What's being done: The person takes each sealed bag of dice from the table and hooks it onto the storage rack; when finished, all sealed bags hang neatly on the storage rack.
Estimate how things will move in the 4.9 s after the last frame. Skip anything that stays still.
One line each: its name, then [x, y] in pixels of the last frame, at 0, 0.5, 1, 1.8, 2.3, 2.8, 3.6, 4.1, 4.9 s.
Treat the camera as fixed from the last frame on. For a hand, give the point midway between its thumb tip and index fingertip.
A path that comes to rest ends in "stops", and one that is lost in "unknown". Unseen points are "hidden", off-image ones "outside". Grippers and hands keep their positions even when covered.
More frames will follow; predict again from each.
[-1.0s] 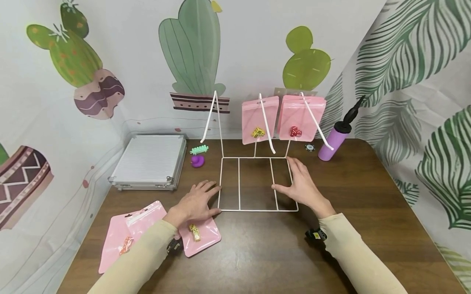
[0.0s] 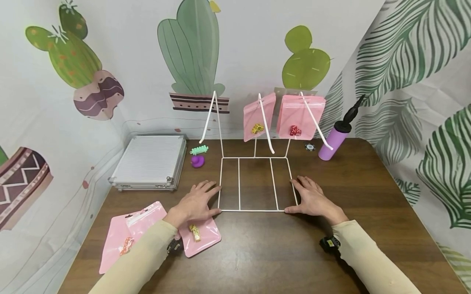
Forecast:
pink bag of yellow dice: [199, 233] [199, 233] [199, 233] [200, 228] [201, 226] [203, 225] [206, 222] [221, 215] [251, 207]

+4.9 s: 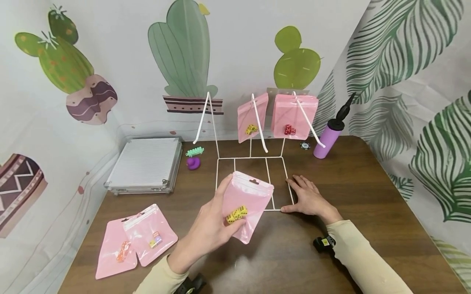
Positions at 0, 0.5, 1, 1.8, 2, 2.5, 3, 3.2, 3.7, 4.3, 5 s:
pink bag of yellow dice: [244, 207] [258, 189] [260, 180] [259, 173] [259, 169] [259, 153] [255, 130] [253, 125] stops
left hand: [240, 200] [251, 185] [252, 176] [253, 168] [253, 165] [253, 149] [250, 128] [249, 124] [249, 127] [249, 137] [234, 168]

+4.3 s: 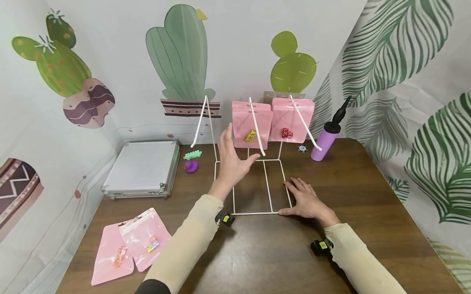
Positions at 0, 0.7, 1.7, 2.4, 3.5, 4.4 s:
pink bag of multicolored dice: [146, 238] [146, 238] [146, 238] [153, 232] [155, 231] [160, 231]
left hand: [246, 140] [231, 171] [167, 215] [147, 229] [146, 233] [148, 233]

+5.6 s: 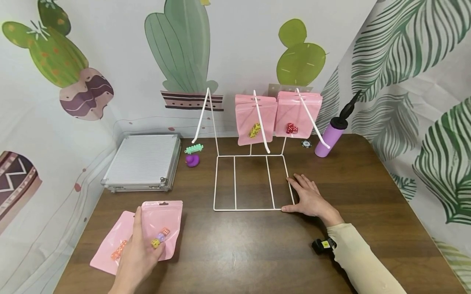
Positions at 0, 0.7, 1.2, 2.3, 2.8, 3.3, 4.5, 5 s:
pink bag of multicolored dice: [160, 230] [177, 207] [190, 187] [196, 174] [196, 177] [196, 173] [206, 125] [208, 117]
left hand: [151, 228] [167, 205] [178, 186] [187, 172] [185, 174] [186, 171] [200, 124] [202, 115]

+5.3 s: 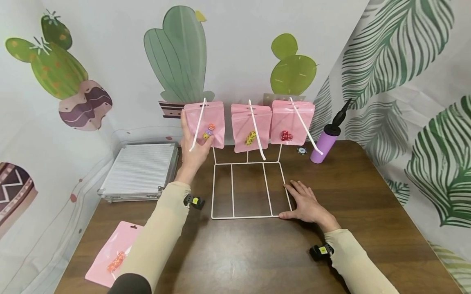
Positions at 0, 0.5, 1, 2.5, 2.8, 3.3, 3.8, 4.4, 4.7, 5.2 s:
pink bag of orange dice: [115, 253] [115, 253] [115, 253] [115, 253] [115, 253] [121, 253] stops
left hand: [200, 124] [200, 128] [190, 141] [123, 215] [115, 228] [113, 237] [119, 242] stops

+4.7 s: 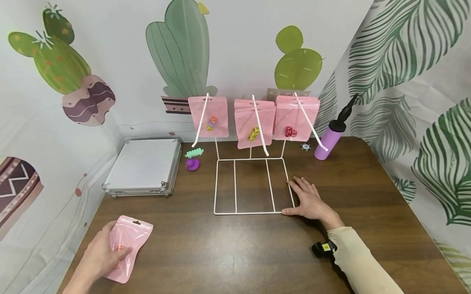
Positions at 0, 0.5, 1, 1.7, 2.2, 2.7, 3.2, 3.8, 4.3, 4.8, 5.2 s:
pink bag of orange dice: [128, 248] [127, 249] [134, 243] [146, 230] [159, 218] [170, 207] [179, 199] [188, 188] [187, 178] [187, 174] [188, 173]
left hand: [122, 236] [121, 236] [128, 230] [142, 218] [153, 206] [164, 195] [173, 187] [182, 177] [183, 167] [184, 162] [185, 160]

